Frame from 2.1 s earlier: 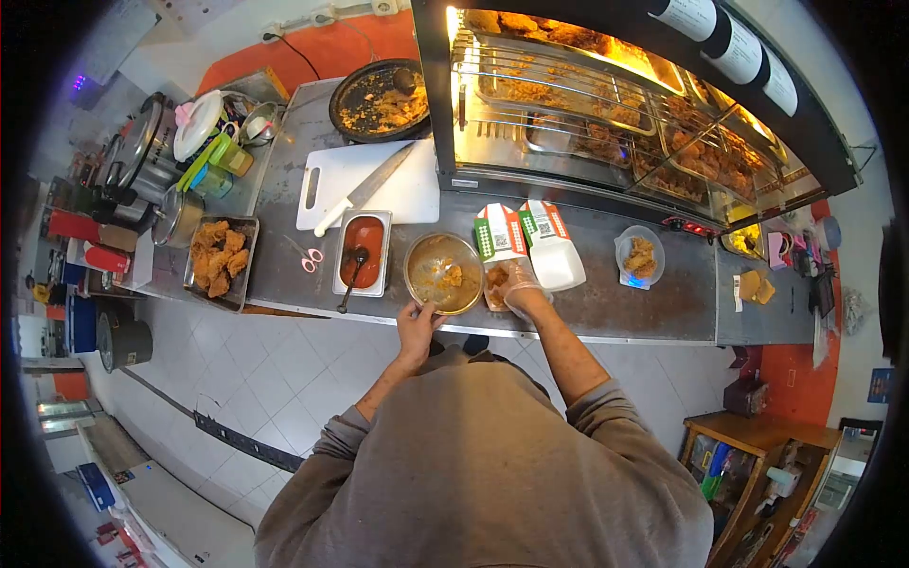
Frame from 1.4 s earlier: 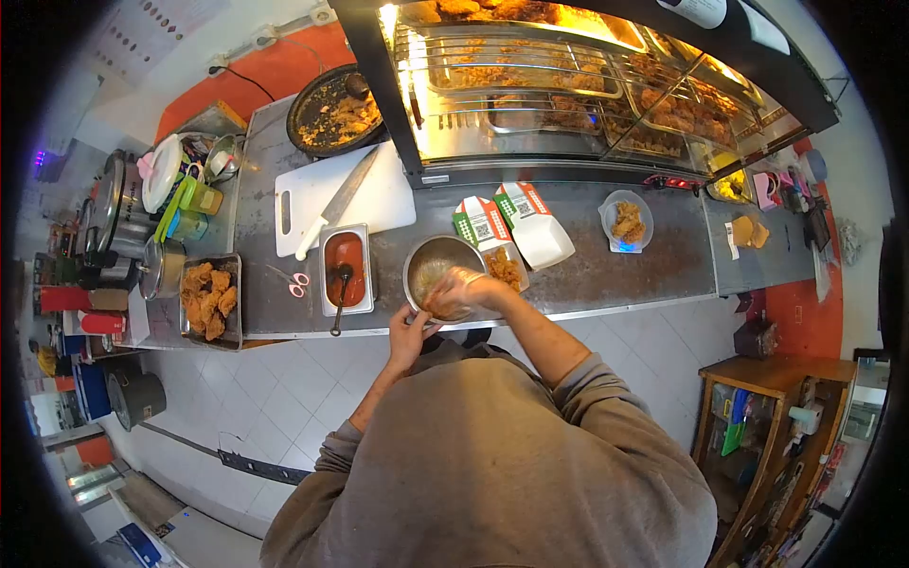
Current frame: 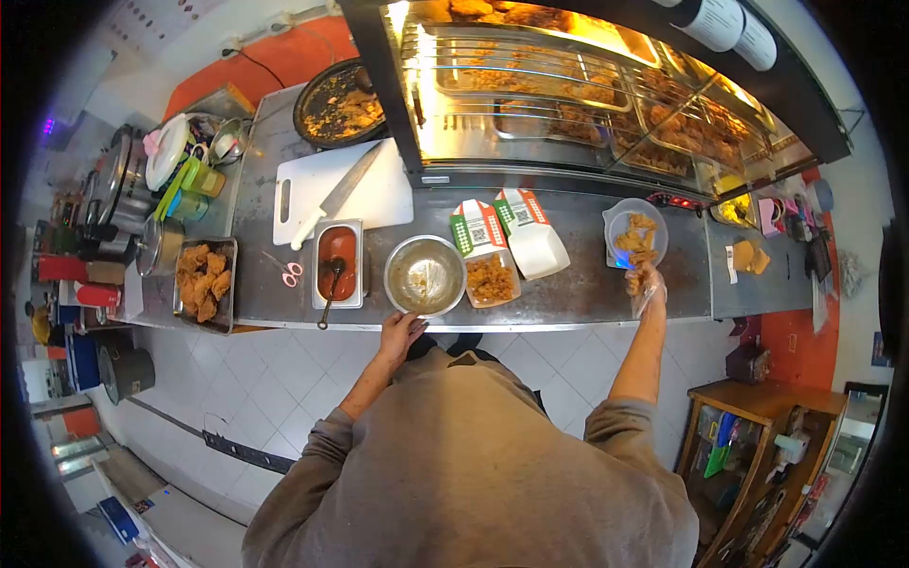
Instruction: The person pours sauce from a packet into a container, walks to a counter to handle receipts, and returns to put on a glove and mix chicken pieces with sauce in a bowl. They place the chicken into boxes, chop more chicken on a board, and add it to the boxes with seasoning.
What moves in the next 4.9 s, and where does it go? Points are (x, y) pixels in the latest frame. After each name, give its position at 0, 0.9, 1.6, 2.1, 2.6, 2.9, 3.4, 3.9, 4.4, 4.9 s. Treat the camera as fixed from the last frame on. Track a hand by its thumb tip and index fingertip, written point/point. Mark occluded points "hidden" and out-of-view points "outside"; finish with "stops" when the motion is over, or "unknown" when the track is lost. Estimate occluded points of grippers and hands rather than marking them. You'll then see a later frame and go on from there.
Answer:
black sauce ladle: (331, 293) (331, 293) (331, 293) (331, 293) (308, 276) (305, 284) (315, 297) (313, 287) (384, 282) (370, 292)
clear plastic weighing bowl: (635, 231) (593, 218) (625, 237) stops
portion of chopped fried chicken: (636, 236) (423, 276) stops
left hand: (414, 313)/(415, 313) (405, 299)/(411, 293) (366, 328)/(373, 326) (313, 305)/(319, 301) (312, 304)/(311, 297) (288, 281)/(299, 285) (286, 307)/(295, 307) (284, 306)/(292, 303) (379, 294)/(378, 290) (376, 314)/(370, 312)
right hand: (638, 261)/(634, 262) (581, 250)/(580, 248) (536, 270)/(538, 272) (328, 271)/(327, 261) (372, 264)/(372, 249) (430, 265)/(433, 255) (475, 279)/(476, 267) (490, 280)/(488, 267) (498, 282)/(498, 270) (493, 285)/(497, 275)

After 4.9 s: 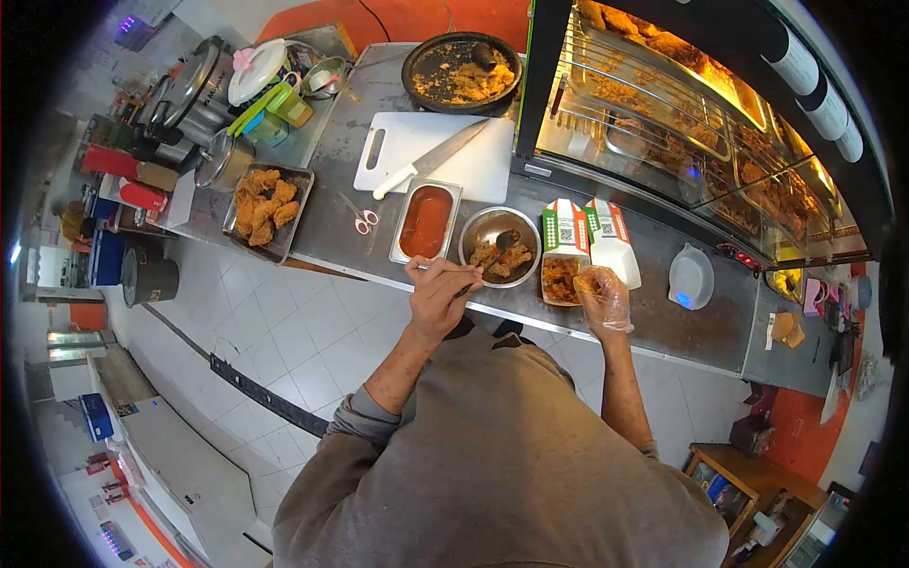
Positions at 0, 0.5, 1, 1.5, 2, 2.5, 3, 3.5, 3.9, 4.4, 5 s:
rectangular steel sauce pan: (426, 222) (426, 222) (426, 222) (426, 222) (426, 222) (426, 222) (426, 222) (426, 222) (425, 222) (361, 187) (324, 109)
black sauce ladle: (480, 256) (457, 252) (404, 224) (398, 241) (400, 241) (480, 252) (462, 258) (400, 245) (305, 130) stops
portion of chopped fried chicken: (503, 260) (503, 260) (503, 260) (503, 260) (503, 260) (503, 260) (503, 260) (487, 260) (493, 254) (486, 248) (472, 236)
left hand: (478, 279)/(475, 276) (434, 258)/(437, 253) (361, 228)/(372, 228) (360, 239)/(369, 241) (358, 250)/(368, 250) (483, 269)/(485, 258) (441, 258)/(443, 256) (362, 252)/(370, 250) (421, 256)/(418, 260) (358, 220)/(362, 219) (313, 131)/(319, 140)
right hand: (582, 285)/(588, 276) (577, 286)/(582, 276) (565, 278)/(567, 267) (558, 279)/(558, 267) (565, 279)/(565, 267) (581, 284)/(585, 273) (564, 273)/(565, 261) (494, 257)/(493, 241) (491, 246)/(487, 227) (497, 240)/(491, 218) (469, 226)/(475, 209)

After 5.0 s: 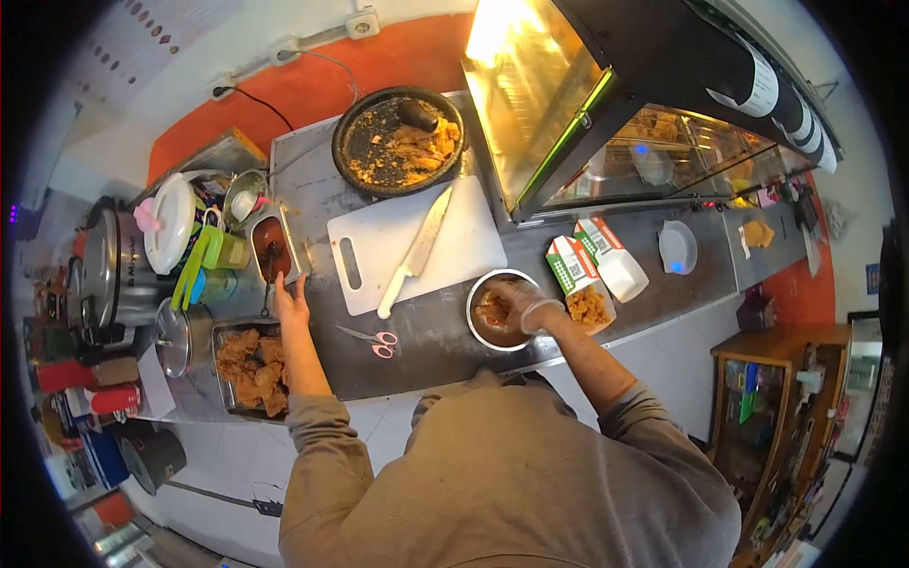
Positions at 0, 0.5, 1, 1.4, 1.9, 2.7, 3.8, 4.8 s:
round steel mixing bowl: (504, 310) (506, 301) (509, 303) (566, 303) (587, 307) (593, 289) (596, 296) (599, 294)
portion of chopped fried chicken: (494, 311) (498, 307) (503, 314) (567, 316) (600, 330) (591, 301) (601, 315) (603, 310)
left hand: (276, 275)/(284, 280) (485, 329)/(480, 325) (502, 333)/(504, 321) (570, 340)/(569, 333) (603, 349)/(598, 333) (615, 338)/(610, 324) (622, 340)/(618, 329) (625, 338)/(623, 326)
right hand: (503, 313)/(496, 292) (502, 307)/(509, 274) (514, 320)/(512, 301) (577, 331)/(571, 313) (617, 322)/(605, 309) (606, 329)/(594, 296) (623, 330)/(616, 306) (624, 324)/(615, 302)

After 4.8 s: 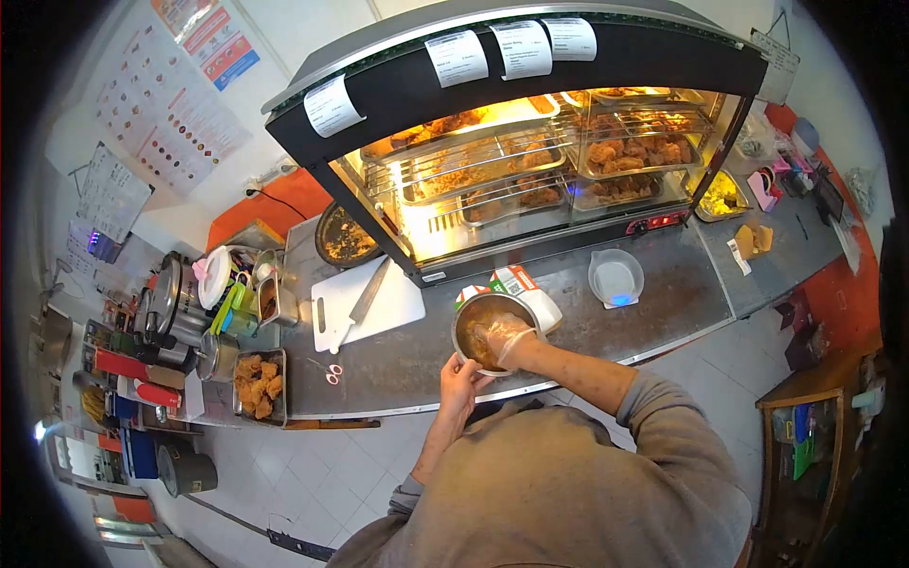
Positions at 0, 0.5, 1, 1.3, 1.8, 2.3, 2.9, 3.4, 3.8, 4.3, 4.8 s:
round steel mixing bowl: (494, 332) (497, 327) (498, 326) (491, 330) (486, 331) (473, 335) (478, 309) (449, 312) (448, 322) (483, 320) (519, 295)
portion of chopped fried chicken: (483, 344) (484, 338) (488, 340) (490, 341) (486, 343) (472, 348) (484, 308) (533, 306) (539, 315) stops
left hand: (476, 363)/(477, 351) (477, 359)/(479, 348) (476, 358)/(478, 346) (472, 359)/(473, 346) (466, 360)/(467, 348) (452, 361)/(455, 349) (457, 333)/(461, 323) (437, 337)/(439, 332) (436, 349)/(438, 344) (462, 345)/(463, 331) (499, 316)/(491, 319)
right hand: (494, 354)/(484, 333) (483, 348)/(476, 318) (492, 354)/(479, 327) (486, 343)/(472, 308) (481, 348)/(473, 319) (466, 349)/(464, 333) (489, 314)/(471, 291) (530, 324)/(523, 308) (553, 303)/(554, 303) (486, 329)/(479, 323) (511, 320)/(508, 312)

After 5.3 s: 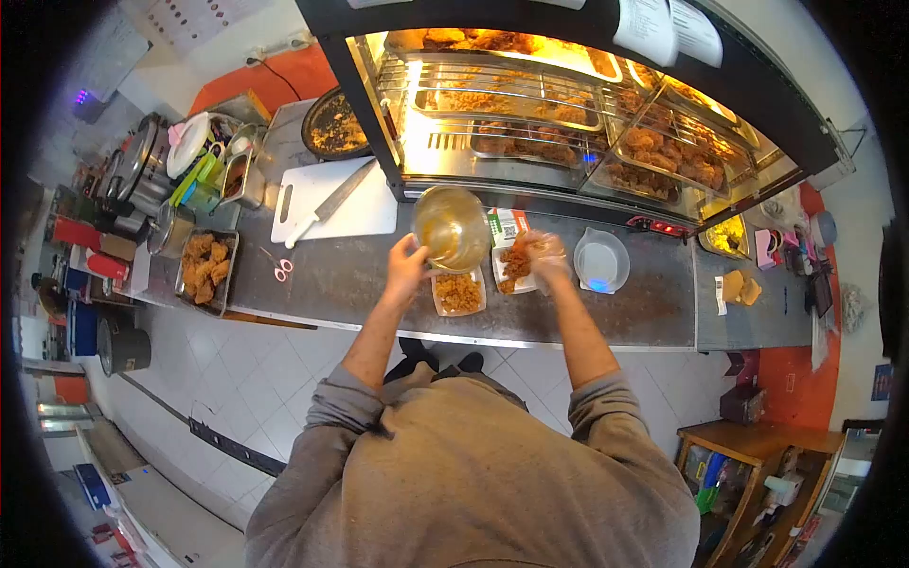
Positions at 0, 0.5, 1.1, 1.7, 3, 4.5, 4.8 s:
round steel mixing bowl: (452, 229) (343, 283) (322, 259) (322, 259) (286, 122) hidden hidden
rectangular steel sauce pan: (240, 179) (240, 179) (240, 179) (240, 179) (221, 177) (83, 248) hidden
left hand: (430, 249)/(432, 242) (333, 307)/(333, 305) (316, 294)/(322, 293) (282, 264)/(326, 249) (226, 199)/(231, 201) (103, 313)/(117, 302) (102, 301)/(98, 291)
right hand: (523, 248)/(517, 246) (520, 262)/(522, 258) (319, 274)/(324, 267) (321, 265)/(324, 263) (289, 131)/(305, 122) (90, 282)/(97, 289) (89, 272)/(90, 284)

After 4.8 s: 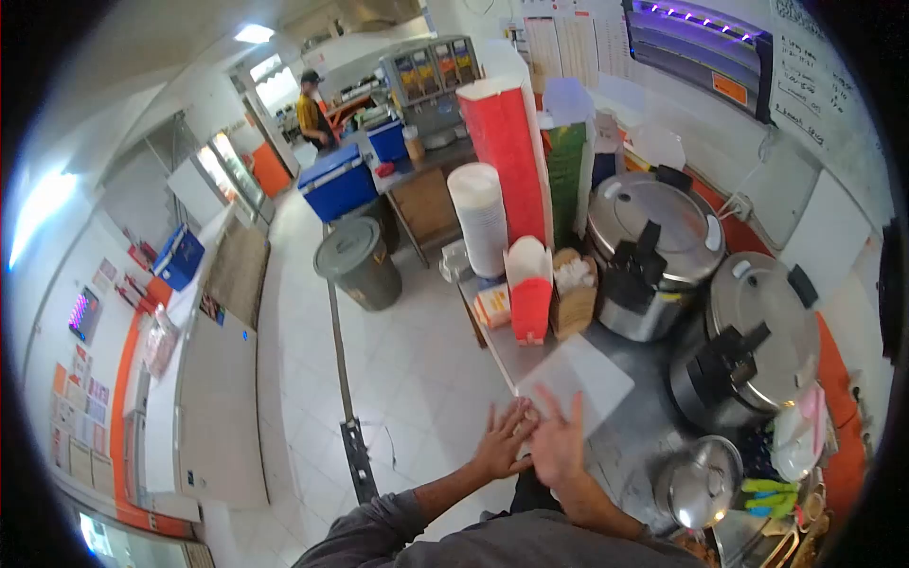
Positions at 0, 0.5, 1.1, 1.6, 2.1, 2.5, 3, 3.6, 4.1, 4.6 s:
yellow and blue sauce packet: hidden (545, 223) (533, 231) (518, 222) (504, 181) (510, 183) (481, 159) (466, 157) (512, 225) (559, 238)
left hand: (532, 463)/(532, 413) (469, 337)/(464, 325) (549, 270)/(548, 250) (526, 269)/(529, 258) (521, 236)/(523, 228) (528, 237)/(530, 227) (497, 224)/(502, 211) (479, 221)/(481, 204) (531, 253)/(535, 248) (569, 237)/(571, 233)
right hand: (580, 399)/(535, 390) (584, 263)/(587, 257) (563, 261)/(579, 255) (568, 226)/(573, 225) (550, 193)/(554, 190) (553, 193)/(556, 190) (525, 171)/(529, 165) (493, 208)/(526, 188) (535, 307)/(565, 296) (562, 331)/(587, 316)

